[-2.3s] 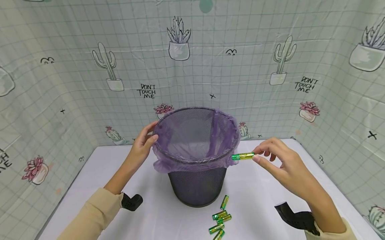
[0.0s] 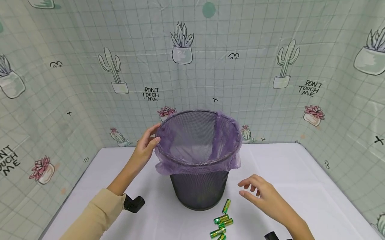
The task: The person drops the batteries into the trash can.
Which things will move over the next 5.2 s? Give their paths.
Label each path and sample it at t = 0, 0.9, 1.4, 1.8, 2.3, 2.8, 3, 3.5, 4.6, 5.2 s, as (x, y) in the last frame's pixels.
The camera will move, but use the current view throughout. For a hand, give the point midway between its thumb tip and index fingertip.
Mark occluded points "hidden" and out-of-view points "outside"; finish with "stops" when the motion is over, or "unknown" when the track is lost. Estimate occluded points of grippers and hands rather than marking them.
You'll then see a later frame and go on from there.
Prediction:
green and gold battery: (226, 206) (227, 207) (229, 210) (228, 211) (229, 198) (234, 184) (235, 174) (225, 153) hidden hidden
right hand: (239, 187) (230, 204) (234, 207) (234, 208) (237, 198) (243, 186) (244, 177) (234, 155) (238, 176) (234, 217)

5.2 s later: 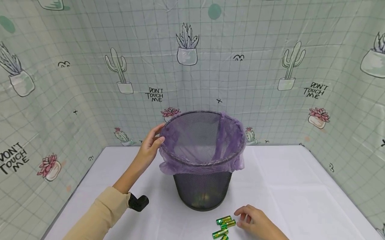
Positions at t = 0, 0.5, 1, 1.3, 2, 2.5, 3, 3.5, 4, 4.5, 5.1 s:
green and gold battery: (229, 224) (229, 224) (229, 224) (229, 223) (231, 178) (228, 155) hidden hidden hidden hidden hidden
right hand: (237, 219) (234, 222) (234, 222) (235, 221) (242, 180) (236, 155) (229, 156) (242, 176) (233, 207) (230, 215) (229, 217)

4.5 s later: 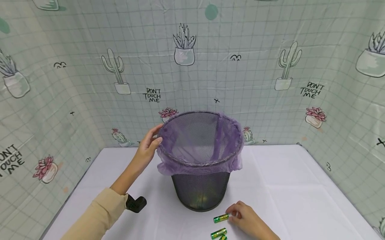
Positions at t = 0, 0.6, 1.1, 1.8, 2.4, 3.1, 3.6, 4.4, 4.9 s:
green and gold battery: (221, 218) (221, 218) (221, 212) (225, 194) (230, 173) (224, 152) (225, 152) hidden hidden
right hand: (228, 215) (228, 217) (229, 210) (233, 195) (240, 177) (233, 152) (227, 154) (235, 154) (241, 178)

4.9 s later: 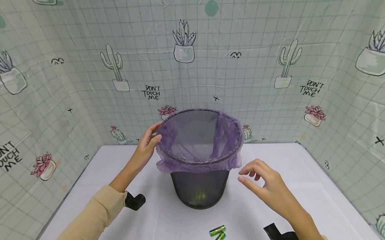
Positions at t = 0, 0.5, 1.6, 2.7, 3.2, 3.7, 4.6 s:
green and gold battery: (217, 230) (217, 230) (218, 230) (223, 205) (232, 178) (228, 151) (225, 150)
right hand: (240, 176) (233, 204) (224, 227) (231, 202) (238, 174) (234, 146) (227, 153)

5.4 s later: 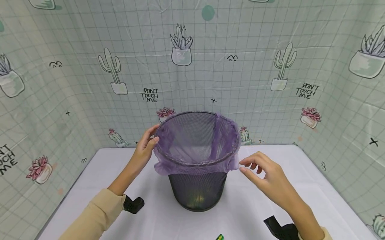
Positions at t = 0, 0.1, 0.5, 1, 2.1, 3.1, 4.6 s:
green and gold battery: (220, 237) (220, 237) (220, 237) (220, 237) hidden (222, 190) hidden
right hand: (241, 166) (240, 174) (234, 197) (225, 231) (223, 237) (232, 189) (222, 153)

